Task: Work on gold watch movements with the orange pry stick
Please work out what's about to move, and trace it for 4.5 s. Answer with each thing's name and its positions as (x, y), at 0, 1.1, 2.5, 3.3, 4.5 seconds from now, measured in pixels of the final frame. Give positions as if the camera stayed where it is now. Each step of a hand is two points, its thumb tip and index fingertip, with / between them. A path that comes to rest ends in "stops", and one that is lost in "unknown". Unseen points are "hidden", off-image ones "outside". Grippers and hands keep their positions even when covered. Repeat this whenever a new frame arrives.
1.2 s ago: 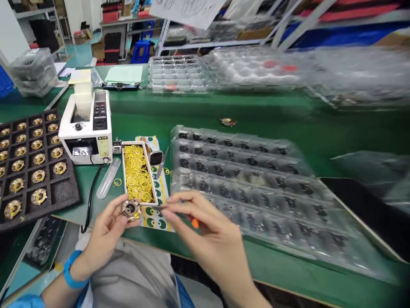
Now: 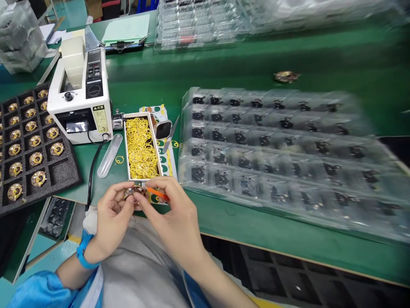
orange pry stick: (158, 194) (166, 230) (175, 244) (174, 225) (194, 218)
gold watch case with movement: (134, 193) (131, 213) (135, 212) (129, 206) (189, 227)
left hand: (140, 193)/(135, 185) (140, 212)/(141, 196) (140, 209)/(132, 207) (129, 203)/(141, 199) (134, 176)/(122, 199)
right hand: (141, 191)/(142, 193) (143, 207)/(135, 205) (149, 214)/(144, 211) (141, 206)/(152, 231) (180, 217)/(167, 228)

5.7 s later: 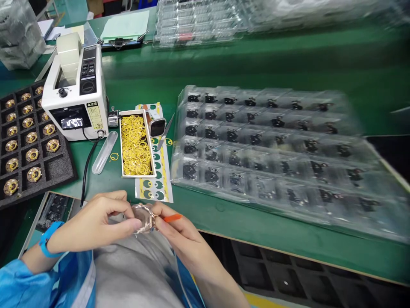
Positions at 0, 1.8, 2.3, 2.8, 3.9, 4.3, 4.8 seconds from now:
orange pry stick: (170, 219) (197, 151) (209, 67) (213, 219) (165, 244) (155, 237) (195, 235)
gold watch case with movement: (143, 219) (160, 158) (244, 70) stops
gold watch case with movement: (53, 145) (53, 145) (51, 150) (70, 169) (120, 195) (126, 195) (123, 200)
left hand: (140, 221)/(133, 237) (86, 199)/(94, 200) (53, 152)/(54, 155) (67, 161)/(69, 162) (121, 198)/(126, 179) (128, 196)/(128, 180) (135, 200)/(130, 192)
right hand: (155, 216)/(149, 231) (180, 159)/(179, 165) (190, 72)/(198, 87) (202, 217)/(169, 217) (153, 232)/(136, 228) (145, 220)/(128, 214) (179, 225)/(156, 213)

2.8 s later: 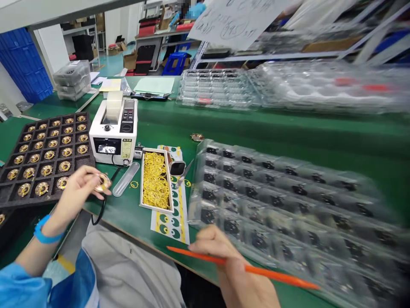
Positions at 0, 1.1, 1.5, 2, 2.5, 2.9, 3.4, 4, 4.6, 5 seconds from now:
orange pry stick: (237, 265) (184, 279) (173, 270) (217, 276) (182, 259) (172, 252) (172, 188) (173, 230) (177, 192) (252, 143)
gold watch case with movement: (102, 182) (145, 217) (149, 219) (146, 223) (149, 226) (153, 232) (132, 213) (128, 209) stops
left hand: (102, 174)/(100, 176) (144, 220)/(149, 205) (150, 221)/(150, 207) (157, 227)/(150, 219) (150, 233)/(158, 222) (151, 241)/(162, 223) (138, 223)/(134, 204) (131, 213)/(129, 201) stops
right hand: (225, 259)/(189, 253) (171, 265)/(155, 253) (163, 250)/(149, 238) (201, 263)/(178, 244) (160, 232)/(156, 231) (162, 232)/(158, 240) (172, 180)/(162, 181) (158, 214)/(153, 222) (172, 180)/(164, 179) (239, 148)/(241, 145)

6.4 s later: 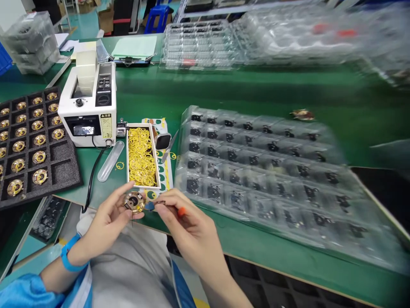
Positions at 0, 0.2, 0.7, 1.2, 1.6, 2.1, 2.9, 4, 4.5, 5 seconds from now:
orange pry stick: (181, 211) (177, 208) (168, 209) (156, 204) (151, 200) (148, 200) (154, 203) (162, 231) stops
gold watch case with movement: (134, 202) (136, 207) (137, 210) (135, 207) (133, 205) (132, 205) (130, 204) (134, 212) stops
left hand: (138, 209)/(139, 182) (136, 216)/(141, 190) (137, 225)/(145, 194) (135, 218)/(141, 191) (133, 215)/(140, 190) (133, 213)/(138, 191) (137, 205)/(135, 210) (138, 214)/(142, 202) (139, 214)/(143, 203) (141, 215)/(142, 206)
right hand: (155, 203)/(152, 214) (147, 207)/(151, 217) (142, 207)/(144, 220) (140, 202)/(138, 211) (138, 200)/(139, 211) (138, 199)/(140, 208) (139, 200)/(142, 202) (144, 210)/(140, 211) (142, 212)/(136, 211) (143, 213)/(137, 213)

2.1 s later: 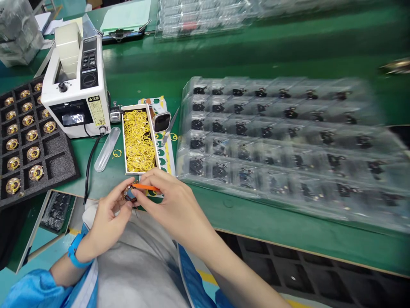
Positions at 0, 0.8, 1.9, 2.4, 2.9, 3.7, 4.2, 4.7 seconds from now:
orange pry stick: (147, 187) (152, 189) (161, 217) (160, 215) (159, 215) (172, 230) (170, 231) (176, 212)
gold watch case with movement: (130, 193) (128, 193) (131, 201) (131, 200) (131, 202) (130, 211) (131, 212) (130, 203)
left hand: (132, 201)/(136, 179) (135, 193)/(133, 198) (136, 203)/(139, 190) (138, 203)/(141, 190) (140, 203)/(141, 193) (146, 210)/(132, 211) (145, 218)/(134, 215) (135, 202)/(142, 203)
right hand: (136, 187)/(138, 196) (136, 187)/(139, 190) (141, 198)/(136, 199) (140, 200)/(133, 200) (140, 201)/(134, 201) (148, 210)/(143, 217) (144, 214)/(146, 233) (144, 200)/(150, 226)

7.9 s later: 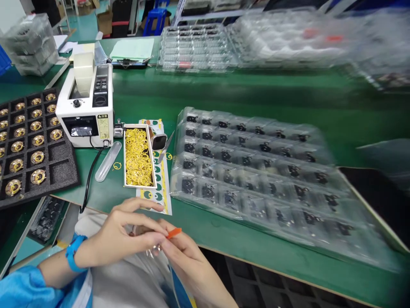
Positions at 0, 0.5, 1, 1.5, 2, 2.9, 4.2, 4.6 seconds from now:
orange pry stick: (172, 234) (185, 208) (198, 180) (213, 150) (188, 245) (177, 253) hidden (183, 272)
gold watch case with movement: (152, 244) (153, 177) (153, 128) (153, 90) stops
gold watch case with movement: (56, 134) (56, 134) (56, 134) (54, 138) (119, 197) (130, 201) (127, 211) (131, 212)
left hand: (164, 238)/(170, 242) (136, 236)/(142, 219) (55, 142)/(57, 142) (55, 131)/(51, 135) (117, 195)/(120, 181) (125, 208)/(126, 188) (140, 213)/(130, 207) (140, 210)/(134, 205)

